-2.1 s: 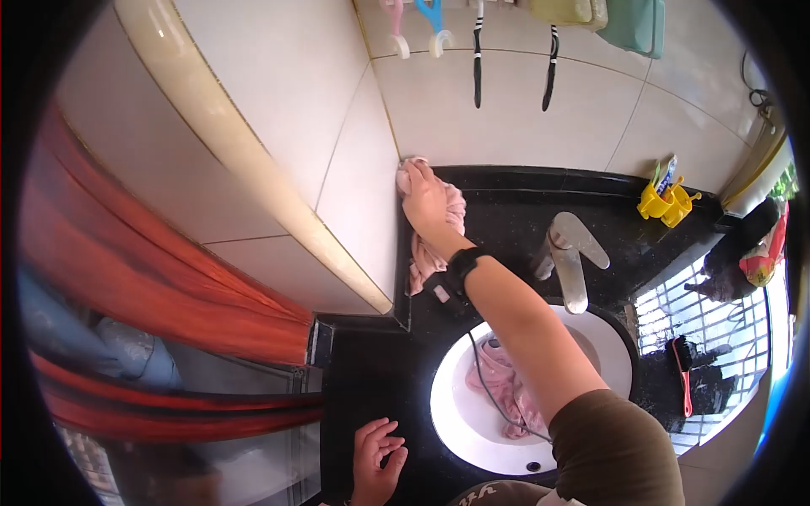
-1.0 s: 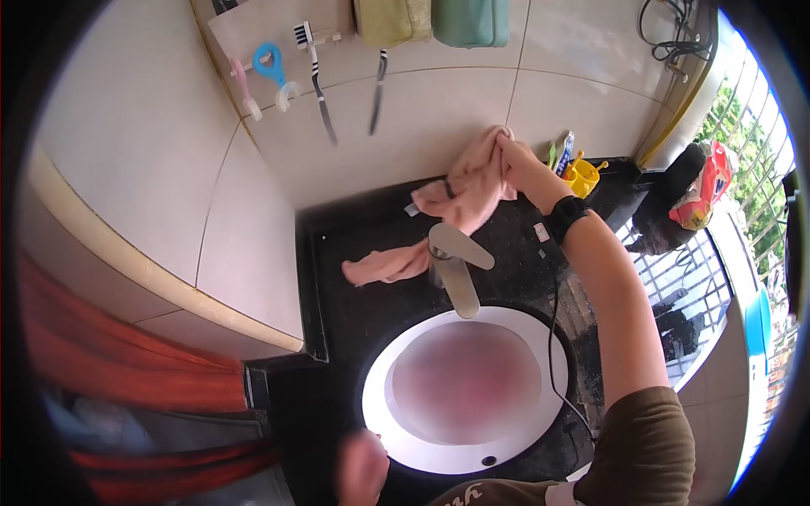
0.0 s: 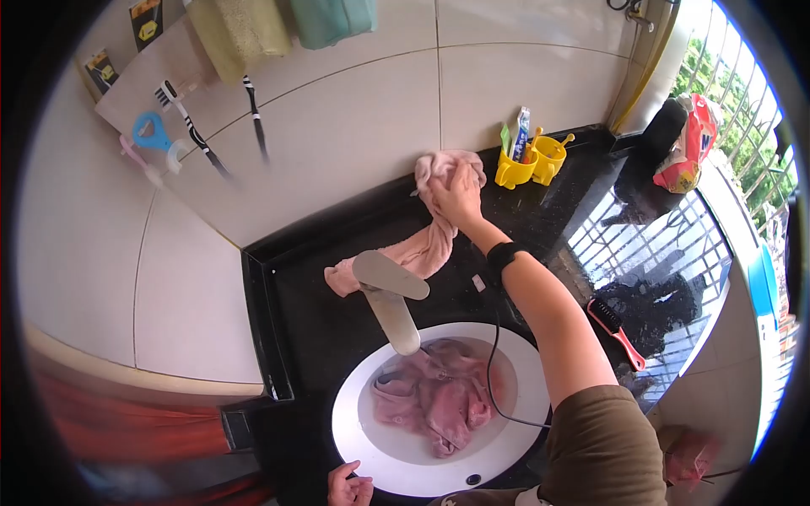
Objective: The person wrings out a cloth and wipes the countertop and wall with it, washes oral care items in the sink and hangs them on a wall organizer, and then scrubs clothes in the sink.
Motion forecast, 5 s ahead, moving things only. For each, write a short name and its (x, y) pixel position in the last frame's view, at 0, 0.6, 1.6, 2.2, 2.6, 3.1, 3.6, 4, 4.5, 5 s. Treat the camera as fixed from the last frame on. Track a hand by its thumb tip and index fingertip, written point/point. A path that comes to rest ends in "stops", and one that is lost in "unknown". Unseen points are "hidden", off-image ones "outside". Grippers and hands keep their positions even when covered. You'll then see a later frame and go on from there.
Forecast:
light pink cloth: (430, 228) (341, 268) (307, 256) (297, 264) (292, 331) hidden (243, 433) (231, 378) (290, 408) (282, 407)
left hand: (369, 484)/(357, 465) (380, 497)/(368, 479) outside/(329, 500) outside/(326, 497) outside/(335, 505) outside outside stops
right hand: (426, 192)/(448, 161) (326, 208)/(327, 199) (264, 276)/(260, 257) (283, 278)/(273, 260) (277, 362)/(261, 324) unknown

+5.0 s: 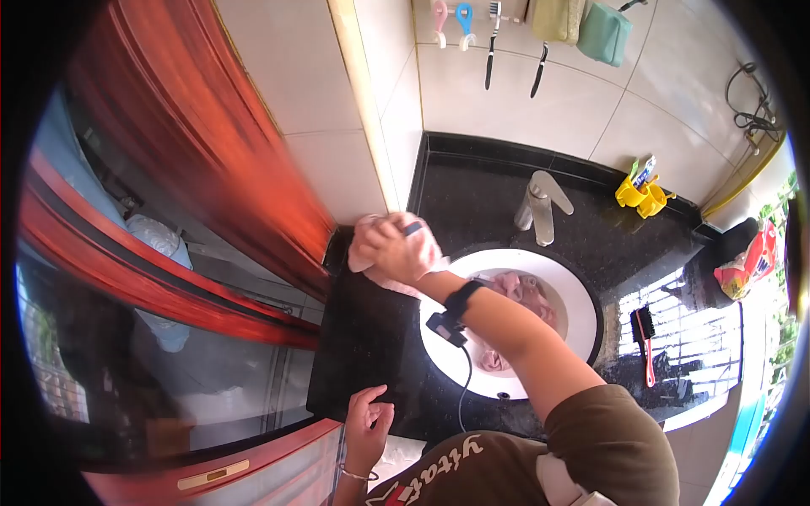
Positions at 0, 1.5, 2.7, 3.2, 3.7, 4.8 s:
light pink cloth: (395, 253) (355, 342) (544, 313) (515, 311) (532, 316) (521, 323)
dark pink garment: (513, 310) (513, 310) (514, 319) (498, 287) (511, 276) (508, 293)
left hand: (392, 409)/(383, 389) (307, 428)/(302, 419) (510, 353)/(510, 322) (509, 304)/(512, 309) (519, 256)/(514, 243) (505, 274)/(517, 278)
right hand: (369, 260)/(363, 249) (356, 425)/(340, 422) (539, 365)/(530, 323) (536, 305)/(541, 303) (543, 289)/(543, 288) (515, 316)/(518, 283)

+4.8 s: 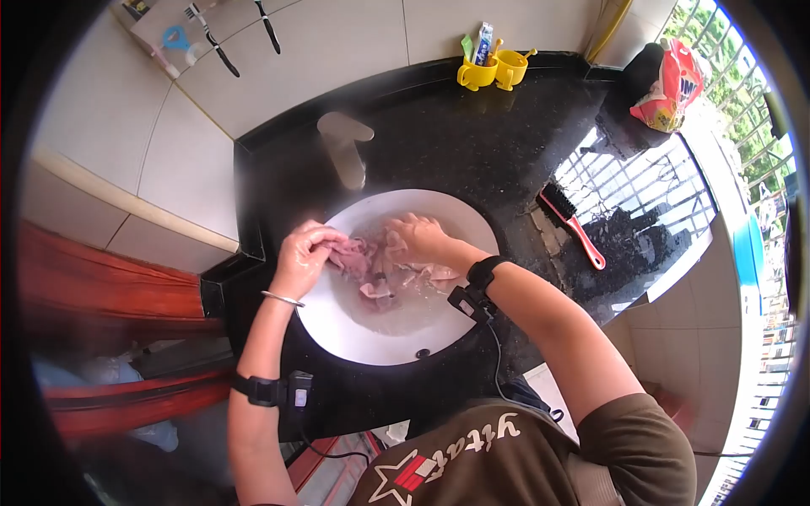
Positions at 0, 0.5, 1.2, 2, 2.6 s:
dark pink garment: (352, 257) (340, 257) (330, 227) (351, 234) hidden
left hand: (328, 244)/(343, 241) (279, 281)/(289, 252) (321, 231)/(338, 223) (348, 239)/(338, 234) (436, 313)/(439, 303)
right hand: (393, 268)/(382, 232) (405, 242)/(388, 207) (403, 222)/(376, 218) (387, 184)/(368, 200) (345, 275)/(342, 267)

